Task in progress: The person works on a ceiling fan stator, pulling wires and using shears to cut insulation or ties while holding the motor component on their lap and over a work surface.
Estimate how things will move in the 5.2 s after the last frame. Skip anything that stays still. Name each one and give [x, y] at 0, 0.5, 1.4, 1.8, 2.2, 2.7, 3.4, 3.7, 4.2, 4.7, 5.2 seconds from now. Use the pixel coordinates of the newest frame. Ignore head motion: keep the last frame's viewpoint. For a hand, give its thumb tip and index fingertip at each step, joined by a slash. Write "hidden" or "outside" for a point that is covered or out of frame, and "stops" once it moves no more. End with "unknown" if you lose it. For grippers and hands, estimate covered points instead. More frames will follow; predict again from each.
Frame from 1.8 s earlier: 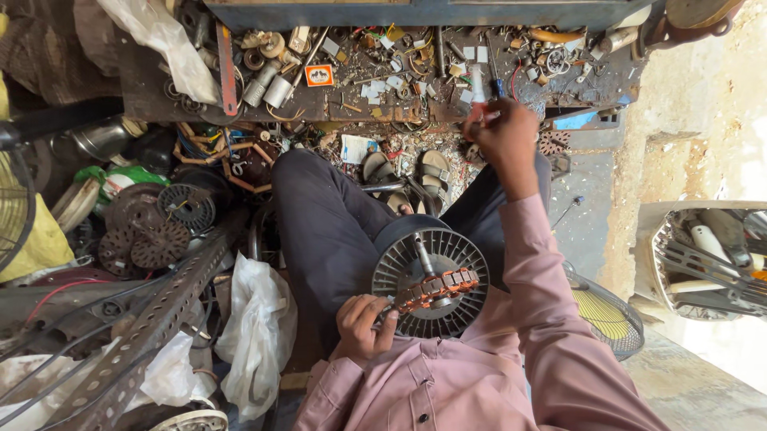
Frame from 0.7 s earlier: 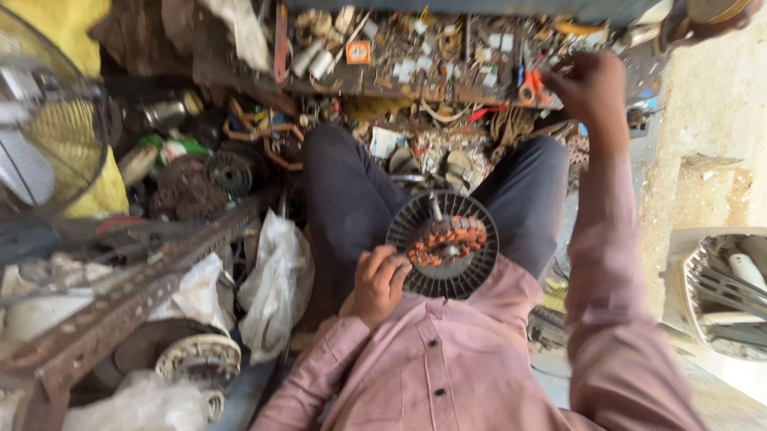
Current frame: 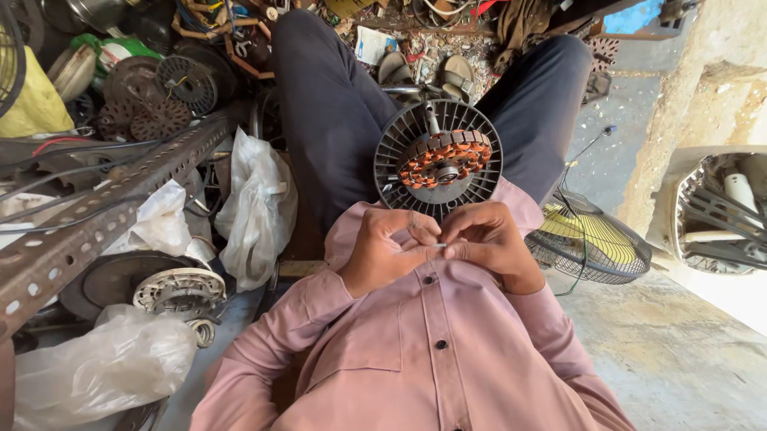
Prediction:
copper-wound fan stator with shaft: [445, 159] [445, 159] [445, 169] [447, 168] [445, 167] [437, 170] [428, 165] [429, 165] [439, 172] [442, 162] [446, 158]
small white insulation piece: [440, 245] [442, 214] [447, 154] [447, 152] [446, 153] [439, 156] [427, 143] hidden hidden hidden hidden
left hand: [441, 246]/[433, 232] [450, 209]/[434, 193] [437, 173]/[440, 158] [437, 174]/[439, 160] [428, 177]/[440, 160] [440, 171]/[403, 103] [432, 157]/[398, 98] [436, 161]/[399, 106] [442, 165]/[428, 122] [373, 189]/[371, 182] [398, 199]/[395, 198]
right hand: [447, 254]/[448, 244] [450, 201]/[467, 201] [455, 155]/[456, 149] [450, 157]/[450, 147] [451, 162]/[449, 147] [447, 167]/[462, 160] [438, 162]/[443, 147] [440, 169]/[439, 146] [451, 173]/[452, 156] [506, 167]/[512, 162] [457, 214]/[464, 204]

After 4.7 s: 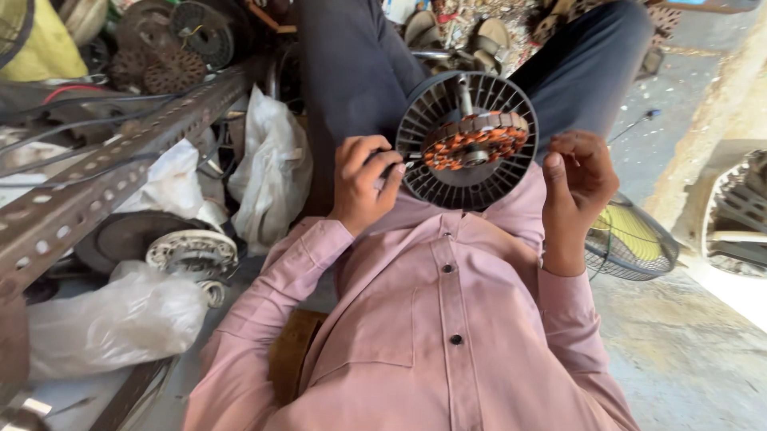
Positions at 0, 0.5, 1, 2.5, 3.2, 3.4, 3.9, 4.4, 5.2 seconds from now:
small white insulation piece: hidden hidden [454, 203] [509, 140] [499, 145] [496, 138] [491, 138] [490, 139] [476, 150]
left hand: [399, 164]/[397, 156] [426, 177]/[422, 176] [445, 192]/[452, 193] [479, 150]/[478, 144] [468, 162]/[478, 152] [475, 160]/[482, 148] [481, 166]/[484, 149] [477, 156]/[485, 142] [473, 171]/[447, 97]
right hand: [547, 152]/[555, 148] [486, 198]/[495, 189] [471, 195]/[470, 189] [520, 141]/[522, 136] [513, 145]/[506, 135] [506, 146]/[505, 130] [497, 140]/[500, 132] [491, 140]/[496, 133] [485, 165]/[498, 154]

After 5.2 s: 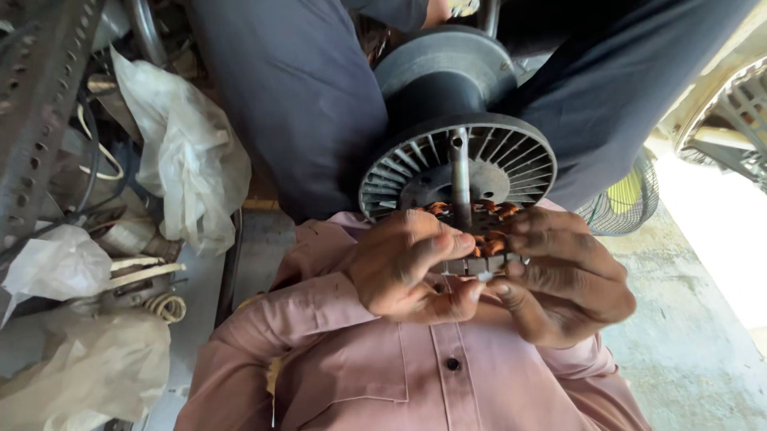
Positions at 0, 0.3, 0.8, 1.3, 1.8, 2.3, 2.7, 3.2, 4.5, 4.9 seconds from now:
copper-wound fan stator with shaft: [471, 239] [462, 226] [477, 242] [489, 207] [503, 231] [503, 231] [500, 229] [499, 226] [490, 238] [472, 239]
small white insulation piece: [485, 275] [480, 248] hidden hidden hidden hidden hidden hidden hidden hidden
small white insulation piece: hidden hidden hidden hidden hidden hidden [555, 269] [527, 262] hidden [495, 270]
left hand: [477, 286]/[457, 225] [478, 269]/[445, 236] [380, 230]/[377, 226] [401, 211]/[395, 204] [419, 259]/[417, 263] [477, 326]/[483, 301] [522, 266]/[540, 266] [474, 243]/[497, 251] [480, 264]/[479, 186] [483, 273]/[480, 230]
right hand: [495, 287]/[513, 269] [489, 273]/[509, 264] [583, 289]/[587, 243] [609, 300]/[615, 286] [480, 290]/[488, 276] [487, 350]/[497, 341] [560, 269]/[580, 279] [532, 260]/[549, 267] [506, 247]/[524, 258] [504, 274]/[521, 249]

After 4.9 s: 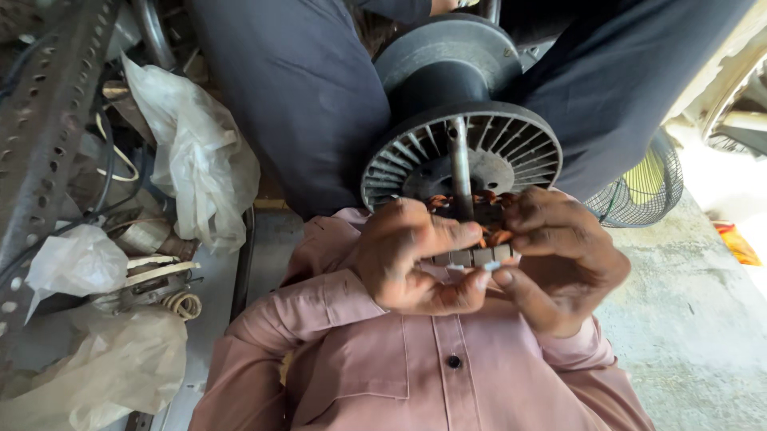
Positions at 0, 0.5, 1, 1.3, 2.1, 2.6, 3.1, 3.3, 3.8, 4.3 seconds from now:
copper-wound fan stator with shaft: [467, 236] [462, 213] [470, 223] [471, 233] [481, 190] [481, 190] [481, 190] [481, 190] [481, 190] [477, 215]
small white insulation piece: [490, 266] [485, 240] [494, 253] [499, 261] hidden hidden hidden hidden hidden hidden
small white insulation piece: hidden hidden hidden hidden hidden hidden hidden hidden [478, 333] [549, 274]
left hand: [480, 270]/[469, 224] [487, 255]/[438, 256] [486, 260]/[474, 262] [489, 267]/[469, 239] [389, 199]/[381, 189] [408, 190]/[388, 186] [383, 211]/[370, 212] [422, 295]/[418, 297] [484, 347]/[471, 333] [512, 272]/[523, 277]
right hand: [500, 271]/[518, 245] [492, 258]/[515, 239] [502, 250]/[521, 232] [501, 265]/[518, 238] [586, 253]/[603, 245] [548, 256]/[559, 252] [516, 252]/[520, 248] [454, 278]/[448, 266] [473, 330]/[498, 328] [555, 272]/[567, 282]

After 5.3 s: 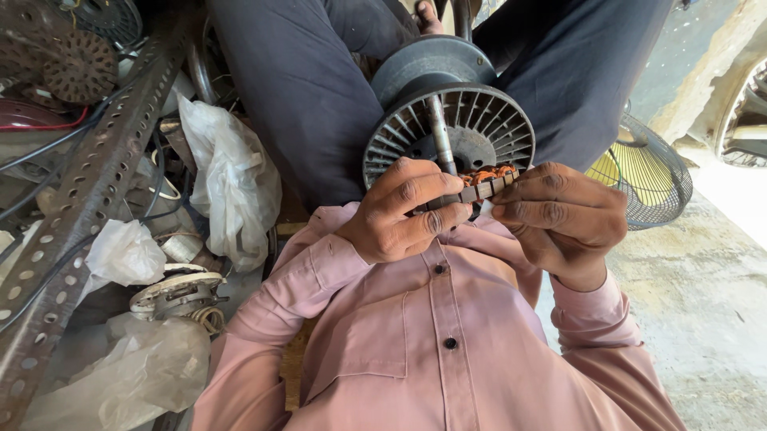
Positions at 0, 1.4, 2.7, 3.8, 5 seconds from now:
copper-wound fan stator with shaft: [461, 192] [457, 197] [435, 173] [486, 136] [486, 136]
small white plastic bag: [125, 253] [125, 253] [125, 253] [125, 253] [227, 266]
small white insulation piece: [487, 207] [474, 208] [445, 170] hidden hidden
left hand: [449, 208]/[468, 207] [458, 208]/[471, 139] [441, 184]/[417, 112] [307, 231]/[285, 207] outside
right hand: [499, 200]/[501, 199] [483, 206]/[481, 204] [458, 204]/[481, 182] [384, 255]/[406, 226] [263, 222]/[253, 228]

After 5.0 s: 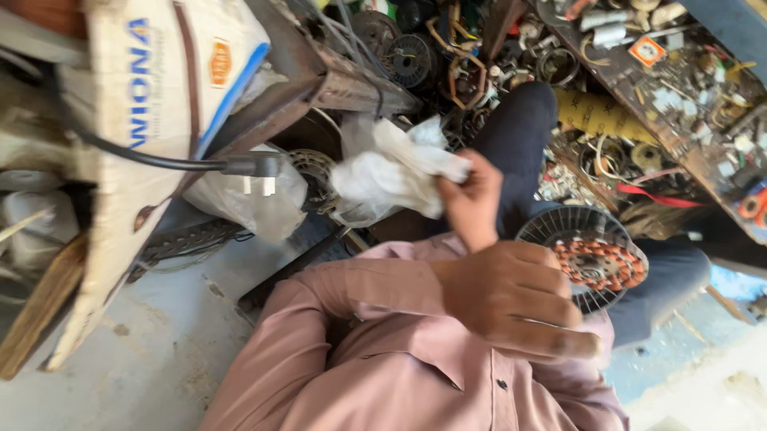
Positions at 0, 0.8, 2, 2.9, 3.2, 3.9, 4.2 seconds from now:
small white plastic bag: [395, 170] [576, 204] [692, 187] [676, 175] [596, 220] [699, 208] [743, 190]
left hand: [578, 351]/[604, 349] [559, 209]/[563, 186] [541, 96]/[544, 66] [547, 152]/[540, 174] [565, 171]/[588, 165] [591, 209]/[595, 195] [573, 201]/[570, 189]
right hand: [440, 176]/[441, 169] [642, 260]/[699, 257] outside outside [745, 333]/outside outside outside

